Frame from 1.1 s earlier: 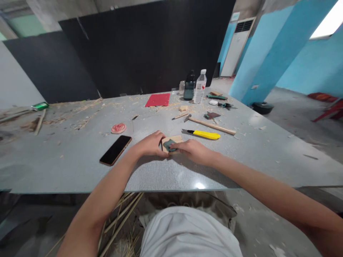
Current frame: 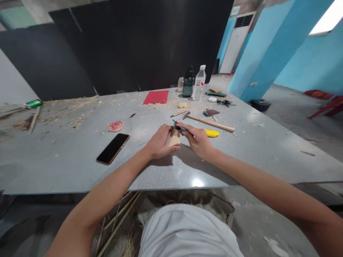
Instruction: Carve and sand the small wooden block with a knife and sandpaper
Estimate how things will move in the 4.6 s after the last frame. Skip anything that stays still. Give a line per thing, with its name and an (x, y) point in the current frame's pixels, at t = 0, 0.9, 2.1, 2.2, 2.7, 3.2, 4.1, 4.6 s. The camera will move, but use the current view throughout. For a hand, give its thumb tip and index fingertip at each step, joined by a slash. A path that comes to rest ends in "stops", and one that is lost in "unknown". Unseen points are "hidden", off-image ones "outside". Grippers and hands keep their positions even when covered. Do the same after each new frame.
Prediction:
green-backed brown sandpaper: (179, 128) (178, 127) (171, 136) (173, 129) (178, 130) (176, 128) (174, 129) (177, 131)
left hand: (181, 149)/(176, 133) (175, 145)/(178, 129) (168, 137)/(177, 132) (167, 136)/(179, 133) (174, 138)/(182, 132) (171, 140)/(178, 133) (168, 140)/(177, 131) (174, 147)/(179, 132)
right hand: (183, 133)/(175, 125) (187, 136)/(176, 129) (184, 145)/(171, 138) (183, 140)/(171, 132) (182, 137)/(174, 129) (185, 138)/(175, 129) stops

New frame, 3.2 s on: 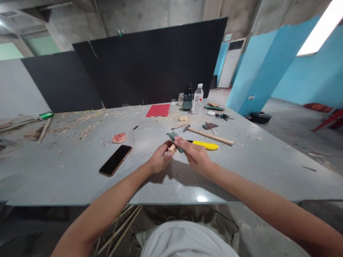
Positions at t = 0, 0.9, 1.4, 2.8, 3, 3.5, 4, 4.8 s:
green-backed brown sandpaper: (176, 141) (174, 142) (176, 143) (177, 140) (171, 145) (171, 148) (178, 134) (187, 134)
left hand: (171, 153)/(179, 146) (168, 152)/(177, 143) (174, 159)/(179, 145) (172, 159)/(177, 143) (171, 157)/(176, 143) (170, 156)/(177, 142) unknown
right hand: (185, 151)/(175, 142) (185, 154)/(174, 146) (186, 152)/(174, 144) (184, 153)/(174, 145) (183, 155)/(173, 147) (183, 154)/(174, 145) (183, 149)/(173, 141) (190, 133)/(189, 132)

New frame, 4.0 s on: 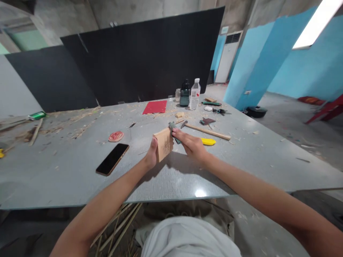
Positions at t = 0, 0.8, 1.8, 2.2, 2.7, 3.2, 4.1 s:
small wooden block: (167, 152) (167, 152) (159, 165) stops
green-backed brown sandpaper: (174, 131) (184, 131) (179, 138) (173, 143) (171, 142) (175, 144) (173, 164)
right hand: (179, 146)/(170, 138) (187, 130)/(185, 129) (182, 137)/(180, 137) (178, 143)/(175, 140) (179, 144)/(177, 138) (182, 141)/(179, 137) (175, 147)/(172, 140)

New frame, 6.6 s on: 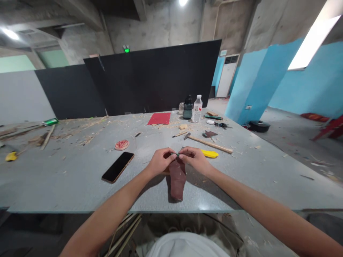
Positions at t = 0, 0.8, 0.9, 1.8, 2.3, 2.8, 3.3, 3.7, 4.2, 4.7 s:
small wooden block: (167, 172) (167, 172) (167, 172) (167, 172) (167, 172) (167, 172) (167, 172) (167, 172) (173, 165) (168, 161)
green-backed brown sandpaper: (177, 176) (181, 175) (181, 175) (182, 177) (180, 171) (182, 167) (180, 162) (185, 148) (180, 157) (175, 162)
left hand: (177, 156)/(177, 157) (178, 157)/(178, 156) (178, 156)/(178, 156) (178, 156)/(179, 157) (177, 156)/(177, 155) (177, 155)/(177, 155) (176, 157)/(177, 147) (166, 178)/(170, 157) (174, 175)/(172, 159) (169, 170)/(167, 158)
right hand: (179, 155)/(179, 156) (180, 156)/(179, 155) (180, 157)/(178, 156) (180, 158)/(178, 156) (180, 157)/(179, 155) (179, 157)/(179, 154) (179, 158)/(178, 158) (187, 148)/(186, 144) (187, 162)/(174, 156) (183, 169)/(170, 165)

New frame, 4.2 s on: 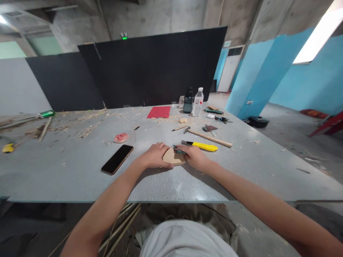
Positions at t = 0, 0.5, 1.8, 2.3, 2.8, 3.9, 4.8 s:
small wooden block: (174, 157) (168, 153) (172, 150) (164, 136) (173, 145) (164, 141) (162, 141)
green-backed brown sandpaper: (180, 151) (175, 155) (185, 144) (187, 137) (180, 142) (165, 151) (170, 148)
left hand: (173, 167)/(172, 152) (168, 163)/(166, 151) (183, 160)/(176, 140) (170, 141)/(159, 128) (165, 134)/(177, 138) (152, 134)/(168, 134) (150, 136)/(159, 131)
right hand: (187, 155)/(174, 149) (182, 162)/(169, 158) (184, 147)/(176, 138) (188, 140)/(184, 135) (184, 151)/(174, 139) (177, 160)/(162, 149) (179, 159)/(164, 145)

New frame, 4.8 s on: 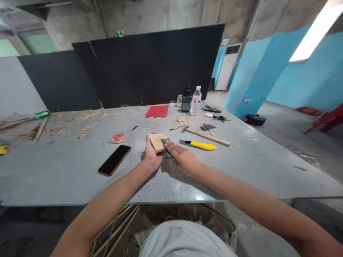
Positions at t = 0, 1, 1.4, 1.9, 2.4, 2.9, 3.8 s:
small wooden block: (158, 142) (163, 143) (165, 142) (168, 145) (170, 156) (167, 153) (172, 158)
green-backed brown sandpaper: (167, 148) (168, 146) (182, 140) (187, 137) (175, 153) stops
left hand: (147, 136)/(156, 131) (153, 134)/(163, 131) (152, 132)/(168, 130) (160, 133)/(176, 138) (176, 165)/(172, 148) (170, 163)/(166, 150) (173, 166)/(172, 145)
right hand: (177, 159)/(161, 145) (178, 157)/(162, 146) (187, 146)/(177, 132) (190, 142)/(183, 128) (184, 157)/(171, 156) (179, 159)/(167, 153) (181, 156)/(169, 151)

